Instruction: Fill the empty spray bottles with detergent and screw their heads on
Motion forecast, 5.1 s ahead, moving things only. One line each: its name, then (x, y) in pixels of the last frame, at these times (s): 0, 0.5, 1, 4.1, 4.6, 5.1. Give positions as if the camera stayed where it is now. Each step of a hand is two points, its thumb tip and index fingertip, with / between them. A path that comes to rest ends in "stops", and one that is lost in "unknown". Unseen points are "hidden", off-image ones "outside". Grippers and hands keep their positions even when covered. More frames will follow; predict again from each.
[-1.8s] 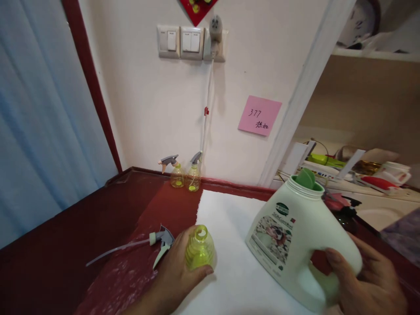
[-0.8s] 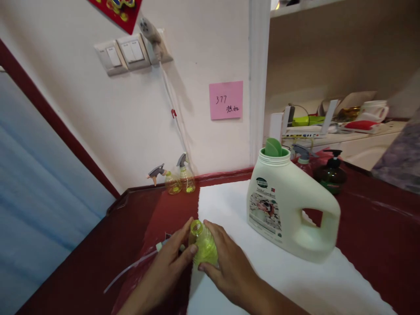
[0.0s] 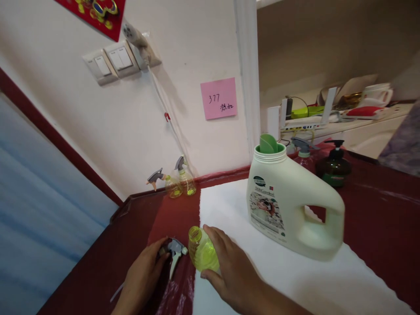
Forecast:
grey and green spray head with tube: (174, 249) (150, 237) (70, 195) (181, 230) (180, 228) (180, 225)
right hand: (210, 275)/(202, 229) (209, 274)/(202, 228) (210, 275)/(202, 229) (200, 234)/(188, 213) (206, 224)/(191, 218) (207, 223)/(192, 218)

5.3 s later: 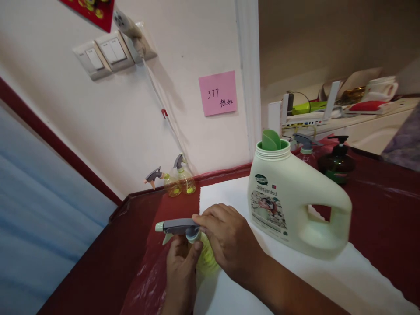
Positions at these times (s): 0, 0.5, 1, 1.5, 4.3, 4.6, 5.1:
left hand: (200, 237)/(193, 225) (191, 236)/(192, 230) (197, 237)/(190, 225) (199, 238)/(193, 228) unknown

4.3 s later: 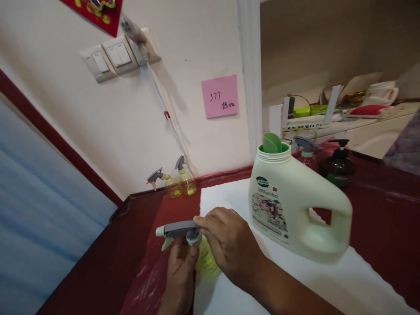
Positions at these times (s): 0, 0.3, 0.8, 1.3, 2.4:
right hand: (205, 227)/(191, 222) (206, 226)/(192, 222) (207, 227)/(192, 222) (205, 226)/(193, 223) (197, 255)/(193, 226)

